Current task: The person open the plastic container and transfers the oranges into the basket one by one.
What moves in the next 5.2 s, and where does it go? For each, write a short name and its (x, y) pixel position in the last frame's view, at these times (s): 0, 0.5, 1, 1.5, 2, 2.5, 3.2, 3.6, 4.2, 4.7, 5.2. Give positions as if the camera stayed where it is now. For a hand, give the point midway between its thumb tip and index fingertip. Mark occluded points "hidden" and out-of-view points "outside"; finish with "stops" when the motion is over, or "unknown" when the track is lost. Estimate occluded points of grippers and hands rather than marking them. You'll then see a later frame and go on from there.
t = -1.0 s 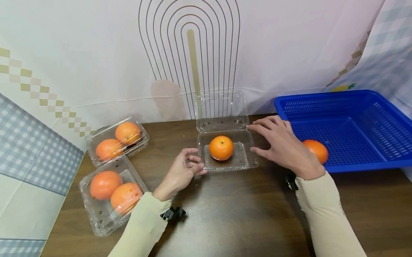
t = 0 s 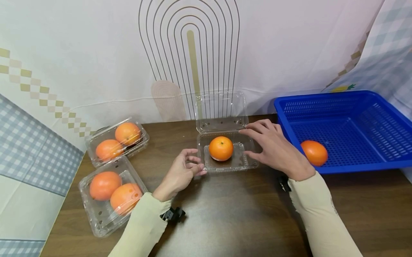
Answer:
orange: (221, 148) (221, 148) (221, 148) (221, 148) (221, 148) (221, 148) (221, 150) (225, 151) (232, 151) stops
right hand: (242, 143) (238, 145) (234, 149) (230, 150) (227, 152) (224, 152) (221, 154) (223, 155) (229, 154) stops

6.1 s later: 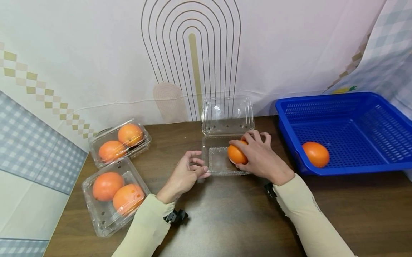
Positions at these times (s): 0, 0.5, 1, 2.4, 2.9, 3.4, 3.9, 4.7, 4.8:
orange: (239, 153) (239, 152) (238, 151) (239, 149) (241, 148) (244, 147) (246, 146) (249, 146) (250, 145)
right hand: (234, 155) (234, 155) (234, 154) (235, 153) (236, 152) (238, 151) (241, 151) (244, 150) (245, 150)

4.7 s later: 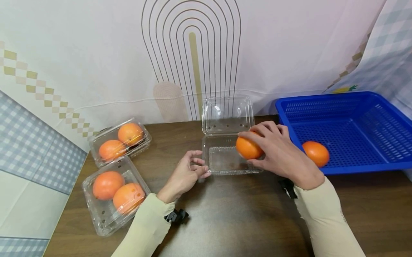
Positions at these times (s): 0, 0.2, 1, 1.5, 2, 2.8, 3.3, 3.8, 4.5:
orange: (249, 145) (250, 145) (255, 144) (256, 143) (259, 143) (262, 142) (265, 141) (268, 141) (271, 140)
right hand: (244, 149) (245, 149) (249, 147) (250, 147) (253, 146) (256, 146) (259, 144) (262, 144) (265, 143)

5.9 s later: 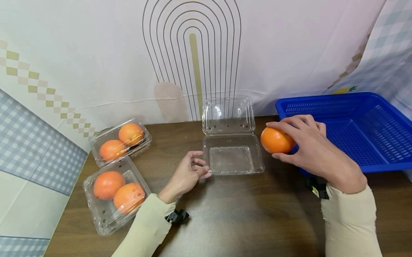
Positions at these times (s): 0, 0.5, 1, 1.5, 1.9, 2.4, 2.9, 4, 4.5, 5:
orange: (277, 139) (279, 138) (280, 138) (282, 138) (283, 138) (285, 137) (287, 137) (293, 136) (294, 136) (296, 136)
right hand: (271, 142) (272, 141) (274, 141) (275, 141) (276, 141) (279, 140) (281, 139) (287, 138) (289, 138) (291, 137)

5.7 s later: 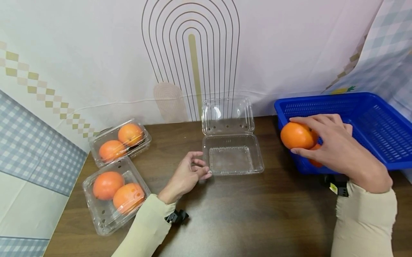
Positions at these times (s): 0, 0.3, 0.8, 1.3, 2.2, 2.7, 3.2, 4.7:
orange: (298, 136) (299, 136) (299, 136) (301, 136) (304, 136) (306, 135) (309, 136) (314, 139)
right hand: (292, 137) (293, 137) (293, 137) (295, 136) (298, 135) (300, 134) (302, 133) (308, 136)

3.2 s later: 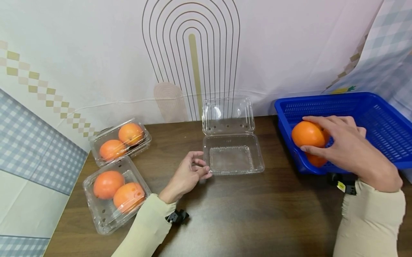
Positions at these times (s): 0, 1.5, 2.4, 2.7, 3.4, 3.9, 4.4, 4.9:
orange: (309, 136) (314, 138) (316, 140) (317, 141) (317, 142) (318, 144) (319, 148) (320, 150)
right hand: (302, 133) (308, 136) (310, 137) (310, 138) (310, 140) (311, 139) (311, 139) (311, 143)

